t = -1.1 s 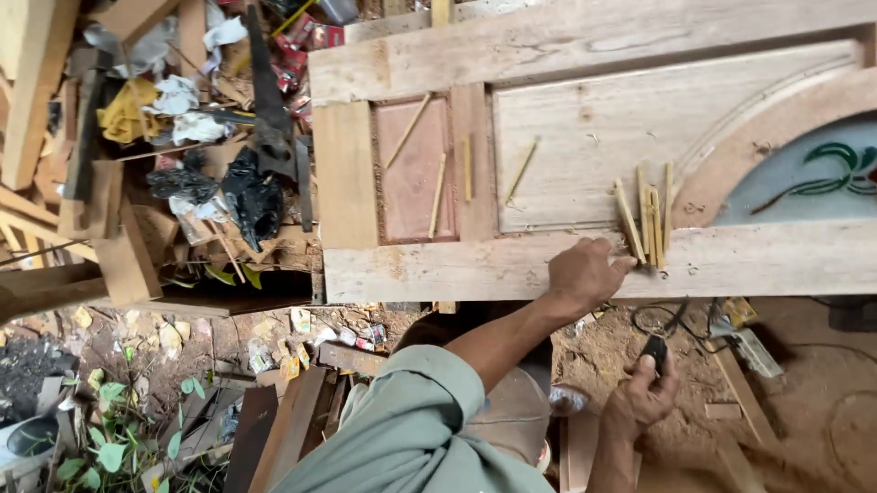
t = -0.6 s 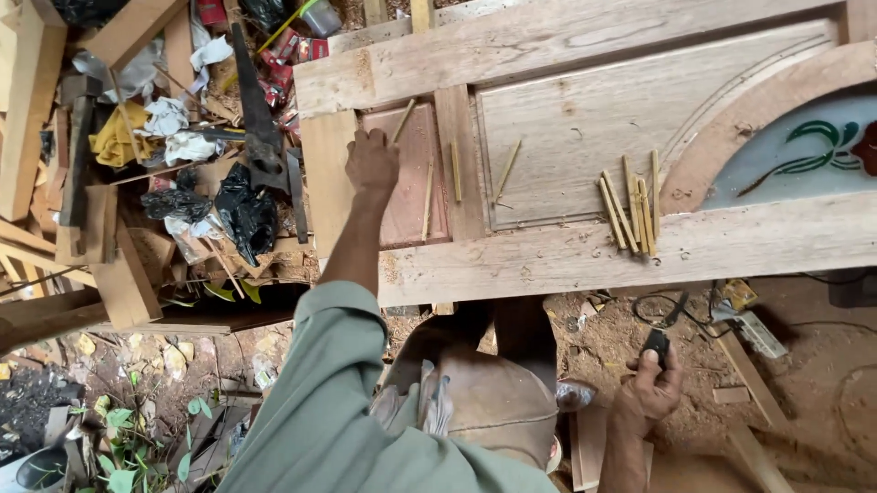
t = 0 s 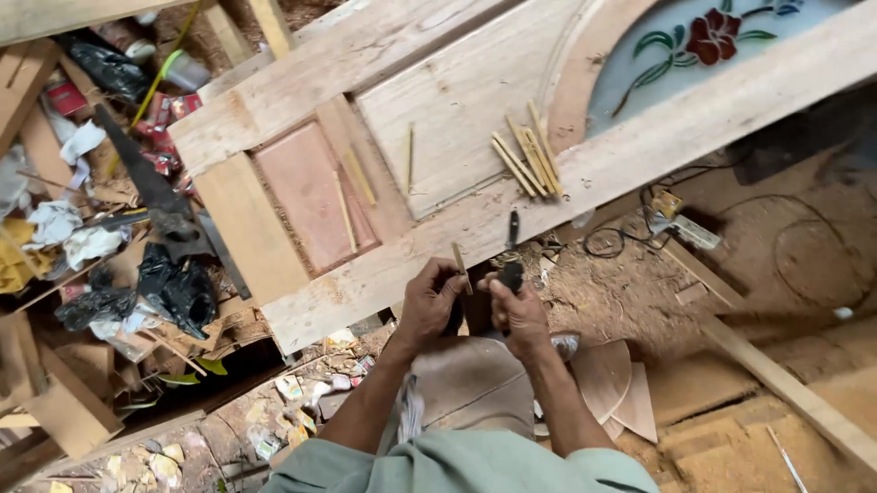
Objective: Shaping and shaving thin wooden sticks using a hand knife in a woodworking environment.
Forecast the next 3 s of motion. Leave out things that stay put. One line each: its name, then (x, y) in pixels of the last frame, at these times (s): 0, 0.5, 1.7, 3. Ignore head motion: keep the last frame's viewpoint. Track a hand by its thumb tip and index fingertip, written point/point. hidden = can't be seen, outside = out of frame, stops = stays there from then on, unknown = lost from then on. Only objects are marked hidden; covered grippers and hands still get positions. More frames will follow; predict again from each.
black-handled knife: (511, 260) (553, 295) (542, 347) (540, 347)
thin wooden stick: (462, 268) (315, 204) (506, 234) (544, 286)
left hand: (463, 270)/(456, 267) (328, 226)/(315, 221) (488, 251)/(483, 244) (534, 294)/(528, 288)
right hand: (496, 282)/(495, 277) (531, 311)/(533, 310) (528, 357)/(523, 363) (525, 357)/(522, 361)

